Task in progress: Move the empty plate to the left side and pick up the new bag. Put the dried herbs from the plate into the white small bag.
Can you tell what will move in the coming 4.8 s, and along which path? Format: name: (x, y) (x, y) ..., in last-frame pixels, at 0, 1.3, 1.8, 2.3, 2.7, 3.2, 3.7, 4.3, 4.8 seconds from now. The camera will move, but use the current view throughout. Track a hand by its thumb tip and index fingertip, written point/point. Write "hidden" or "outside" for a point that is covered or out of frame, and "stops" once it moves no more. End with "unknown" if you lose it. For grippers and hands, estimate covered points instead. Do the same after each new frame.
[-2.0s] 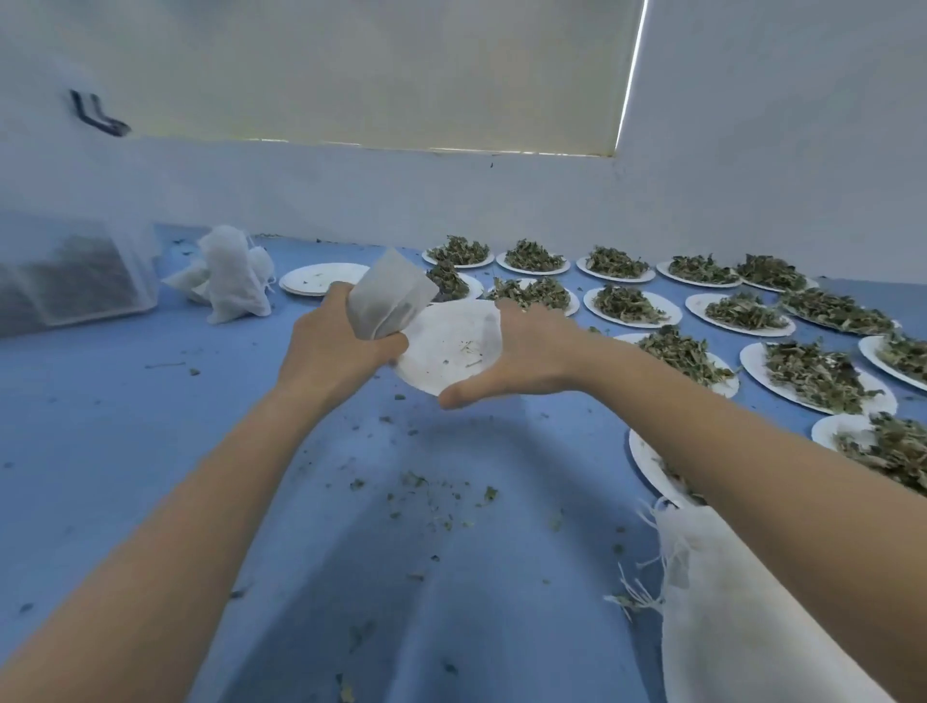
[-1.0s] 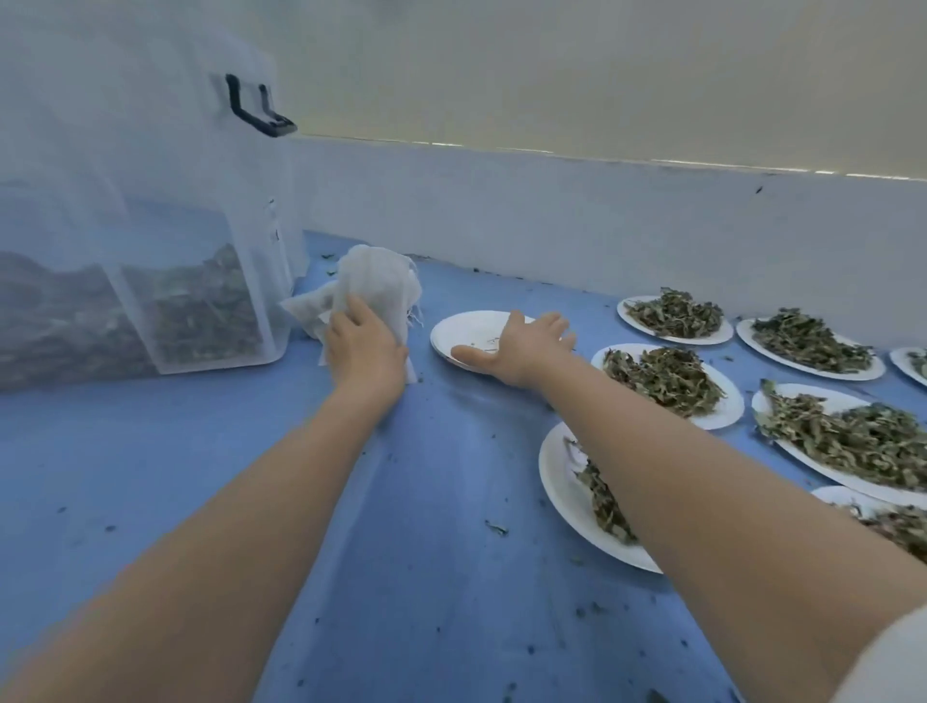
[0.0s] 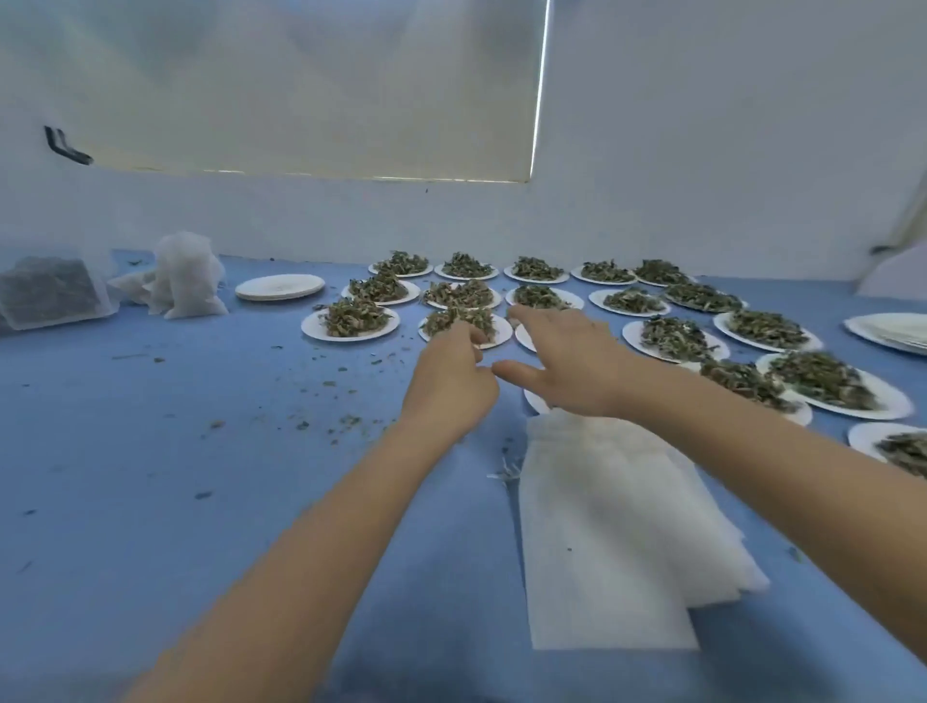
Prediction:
white small drawstring bag: (601, 533) (494, 381) (457, 345) (467, 337) (422, 301) (416, 340) (318, 322) (272, 339) (273, 343)
left hand: (475, 363)/(481, 333) (501, 270)/(510, 279) (484, 243)/(491, 249) (494, 252)/(501, 258) (506, 353)/(486, 250) (453, 345)/(451, 296) (339, 312)/(334, 257) (298, 320)/(306, 287) (306, 328)/(303, 294)
right hand: (489, 361)/(504, 303) (508, 302)/(506, 292) (473, 287)/(486, 290) (455, 292)/(467, 320) (473, 282)/(461, 298) (436, 256)/(415, 301) (336, 232)/(333, 268) (335, 321)/(332, 300) (336, 320)/(335, 311)

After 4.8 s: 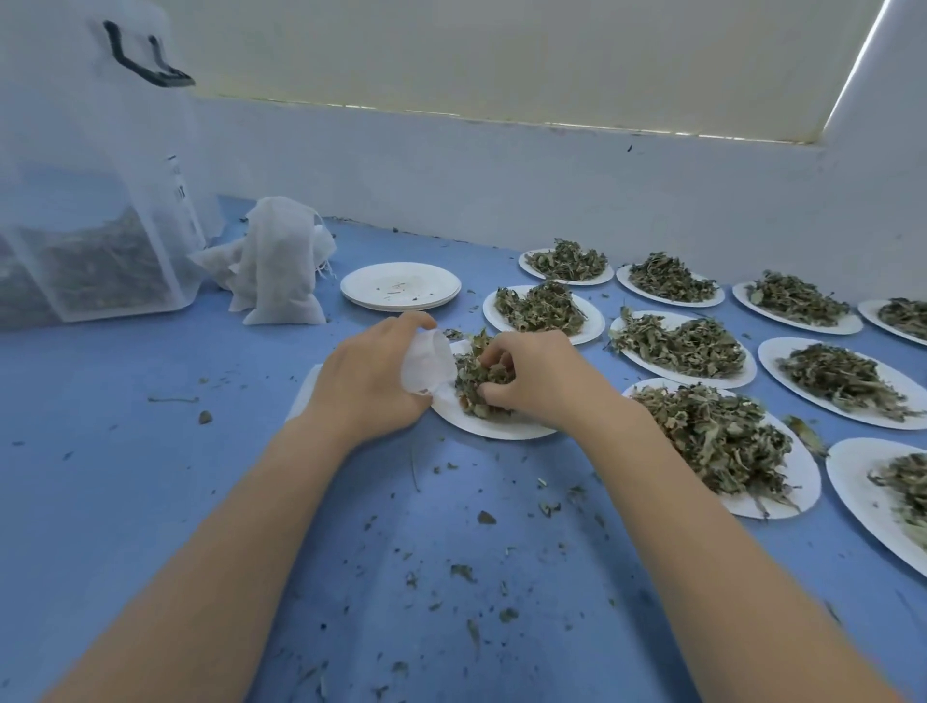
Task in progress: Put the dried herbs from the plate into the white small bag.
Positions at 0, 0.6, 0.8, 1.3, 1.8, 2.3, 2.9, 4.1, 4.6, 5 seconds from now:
white small drawstring bag: (377, 380) (382, 379) (377, 375) (385, 368) (391, 370) (389, 372) (401, 374) (430, 383) (425, 381) (419, 375)
bunch of dried green herbs: (487, 378) (503, 361) (502, 353) (498, 360) (500, 361) (490, 372) (493, 375) (505, 380) (504, 379) (499, 375)
left hand: (428, 387)/(431, 326) (443, 381)/(437, 319) (431, 375)/(420, 315) (450, 371)/(438, 308) (458, 366)/(438, 310) (466, 367)/(455, 312) (478, 366)/(477, 300) (476, 305)/(470, 317) (464, 309)/(458, 322) (451, 303)/(444, 316)
right hand: (478, 382)/(477, 359) (493, 342)/(479, 312) (511, 323)/(492, 292) (485, 341)/(475, 314) (499, 331)/(485, 309) (487, 358)/(447, 308) (456, 348)/(474, 312) (471, 327)/(486, 297) (480, 294)/(489, 315) (494, 366)/(478, 317)

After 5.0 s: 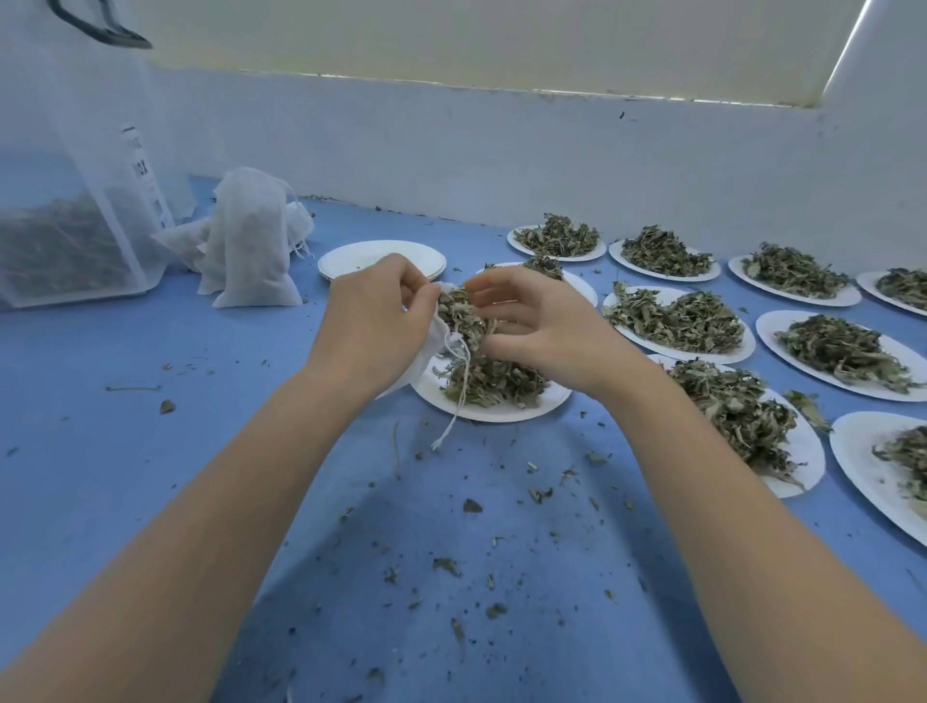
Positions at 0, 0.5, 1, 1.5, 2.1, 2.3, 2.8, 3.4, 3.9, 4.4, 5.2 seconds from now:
white small drawstring bag: (398, 355) (393, 342) (400, 321) (418, 306) (380, 345) (388, 346) (389, 347) (381, 347) (384, 359) (384, 356) (398, 347)
left hand: (431, 277)/(423, 291) (448, 276)/(448, 291) (465, 288)/(506, 291) (456, 327)/(440, 224) (425, 350)/(423, 295) (437, 344)/(427, 301) (451, 336)/(426, 292) (409, 352)/(403, 296) (420, 372)/(418, 324) (419, 370)/(421, 317) (451, 344)/(436, 313)
right hand: (479, 344)/(460, 292) (467, 307)/(442, 295) (470, 302)/(460, 295) (462, 294)/(456, 272) (465, 318)/(435, 309) (448, 311)/(441, 291) (436, 314)/(423, 260) (453, 304)/(433, 254) (494, 378)/(494, 356) (484, 320)/(479, 316) (444, 306)/(429, 277)

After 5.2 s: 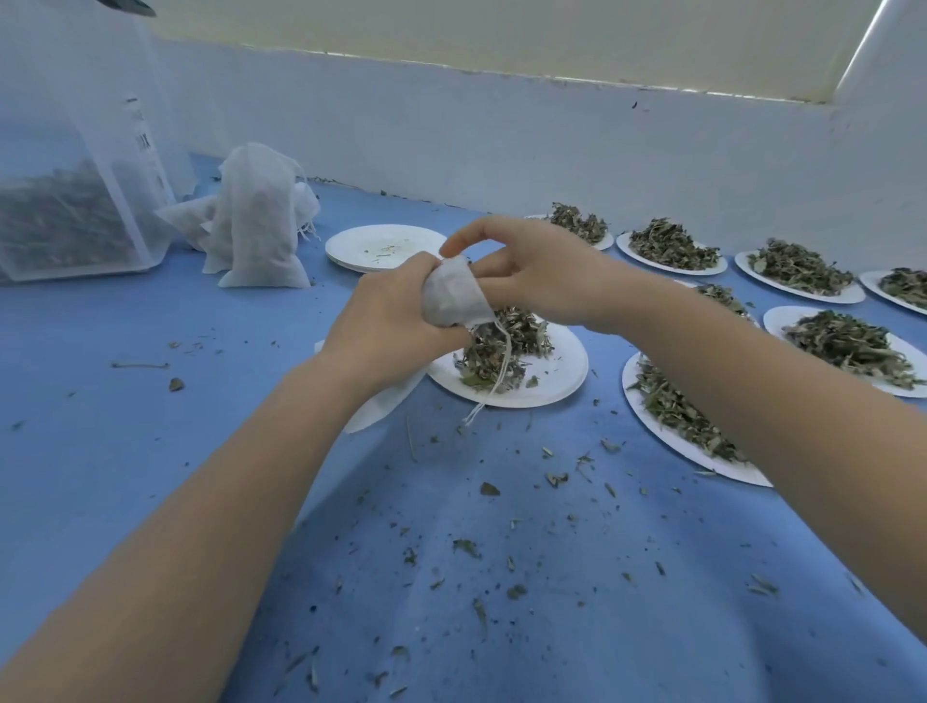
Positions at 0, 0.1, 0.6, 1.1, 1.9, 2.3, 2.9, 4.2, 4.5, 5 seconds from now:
white small drawstring bag: (413, 330) (408, 331) (410, 331) (416, 342) (412, 329) (401, 334) (398, 337) (421, 328) (402, 319) (376, 309)
bunch of dried green herbs: (501, 349) (501, 349) (501, 349) (501, 349) (501, 349) (499, 347) (501, 326) (495, 357) (495, 357) (488, 355)
left hand: (467, 328)/(452, 297) (461, 324)/(443, 289) (463, 328)/(448, 285) (479, 333)/(444, 306) (440, 336)/(435, 292) (426, 342)/(423, 295) (428, 342)/(426, 290) (459, 342)/(451, 297) (428, 336)/(426, 263) (391, 335)/(387, 292)
right hand: (463, 290)/(447, 260) (471, 272)/(462, 237) (482, 292)/(472, 276) (462, 304)/(435, 324) (483, 297)/(450, 279) (496, 338)/(497, 313) (492, 302)/(489, 280) (469, 313)/(447, 301) (453, 331)/(418, 283) (459, 382)/(447, 341)

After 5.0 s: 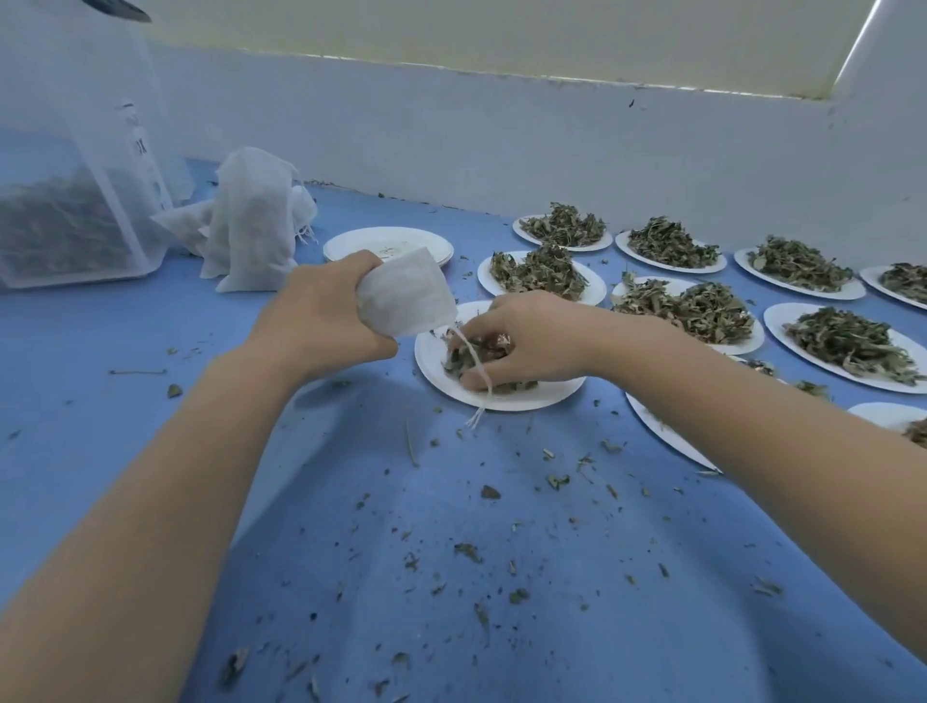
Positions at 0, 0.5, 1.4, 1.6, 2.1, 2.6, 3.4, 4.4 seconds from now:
white small drawstring bag: (374, 312) (382, 334) (415, 327) (411, 320) (410, 320) (416, 326) (418, 323) (377, 314)
bunch of dried green herbs: (487, 357) (515, 313) (502, 286) (502, 297) (490, 284) (499, 355) (499, 355) (487, 354)
left hand: (389, 338)/(385, 294) (397, 353)/(392, 316) (471, 338)/(456, 287) (473, 324)/(451, 283) (463, 329)/(443, 283) (473, 337)/(452, 290) (467, 337)/(460, 274) (411, 323)/(397, 273)
right hand: (458, 384)/(445, 343) (497, 294)/(490, 287) (477, 292)/(472, 258) (458, 283)/(457, 248) (480, 295)/(468, 268) (474, 308)/(439, 287) (463, 308)/(438, 284) (523, 313)/(481, 324)

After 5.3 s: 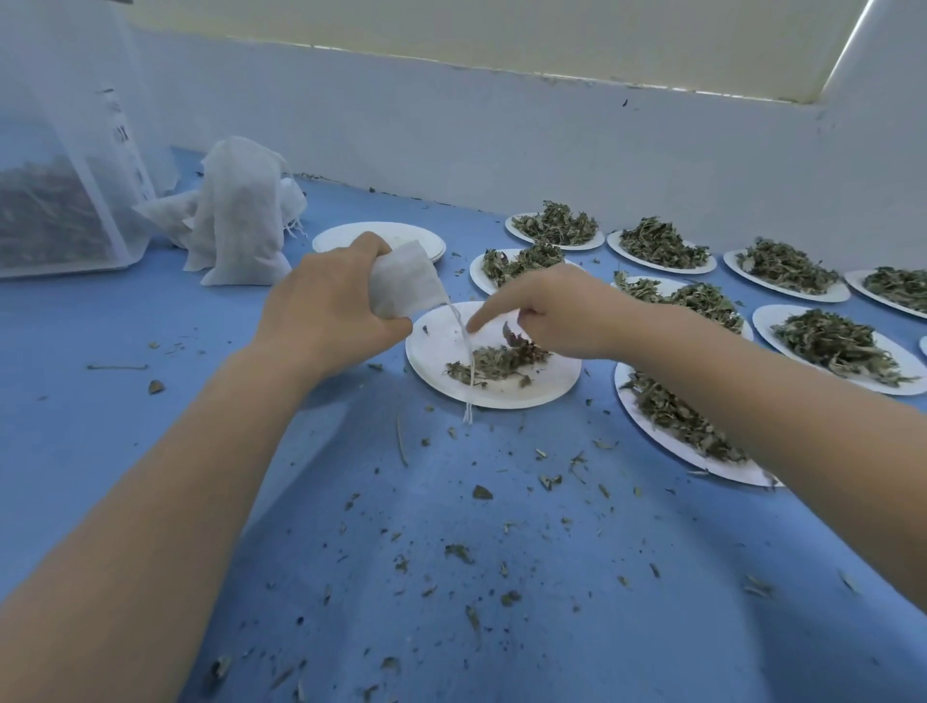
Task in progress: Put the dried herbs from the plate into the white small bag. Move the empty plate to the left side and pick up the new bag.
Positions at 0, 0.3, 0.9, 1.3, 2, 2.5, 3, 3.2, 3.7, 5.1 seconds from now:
white small drawstring bag: (366, 304) (365, 304) (365, 309) (371, 317) (373, 322) (378, 318) (384, 324) (385, 323) (378, 319) (181, 268)
white paper plate: (492, 355) (492, 355) (492, 355) (492, 355) (492, 355) (492, 355) (492, 355) (492, 355) (492, 355) (372, 240)
bunch of dried green herbs: (498, 359) (494, 362) (480, 354) (493, 341) hidden hidden hidden hidden hidden hidden
left hand: (400, 312)/(387, 262) (395, 310)/(384, 261) (398, 316)/(385, 265) (400, 328)/(393, 275) (433, 331)/(415, 291) (454, 320)/(427, 287) (459, 333)/(428, 296) (460, 328)/(436, 297) (421, 347)/(400, 306) (255, 266)/(258, 231)
right hand: (528, 308)/(467, 330) (528, 328)/(515, 335) (446, 366)/(450, 340) (479, 343)/(470, 351) (411, 289)/(392, 267) (435, 276)/(408, 272) (428, 301)/(410, 299) (445, 298)/(407, 293) (474, 292)/(458, 275) (332, 252)/(392, 233)

